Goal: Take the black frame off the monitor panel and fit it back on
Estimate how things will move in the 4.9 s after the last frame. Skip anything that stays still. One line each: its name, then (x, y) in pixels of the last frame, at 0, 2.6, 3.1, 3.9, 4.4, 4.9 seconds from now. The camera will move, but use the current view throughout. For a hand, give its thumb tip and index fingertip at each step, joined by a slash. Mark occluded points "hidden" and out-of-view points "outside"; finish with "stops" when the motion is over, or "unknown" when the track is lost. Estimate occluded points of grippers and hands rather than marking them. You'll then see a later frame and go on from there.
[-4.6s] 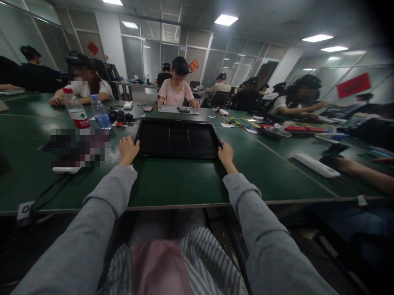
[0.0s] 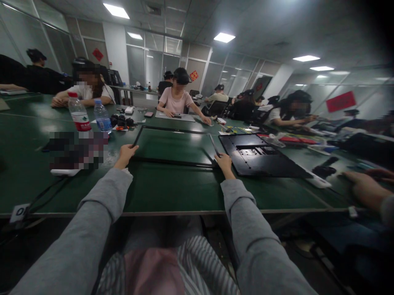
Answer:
black monitor panel: (260, 156) hidden (221, 146) (182, 147) stops
thin black monitor frame: (176, 145) (182, 141) (181, 118) (184, 138) (186, 141) (183, 144)
left hand: (139, 146)/(137, 148) (152, 151)/(146, 151) (150, 143)/(143, 144) (154, 152)/(151, 148) (154, 153)/(154, 151) (156, 152)/(149, 158)

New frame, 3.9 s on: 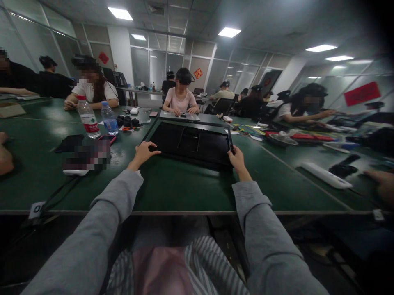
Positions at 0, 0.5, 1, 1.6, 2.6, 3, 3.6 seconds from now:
thin black monitor frame: (190, 138) (191, 141) (188, 143) (187, 144) (186, 145) (186, 145) (182, 146)
left hand: (160, 152)/(156, 148) (160, 153)/(159, 151) (162, 152)/(154, 158) (147, 147)/(146, 146) (146, 148)/(145, 147) (146, 146)/(143, 147) (146, 145)/(139, 141)
right hand: (226, 149)/(228, 146) (231, 155)/(231, 149) (229, 156)/(229, 150) stops

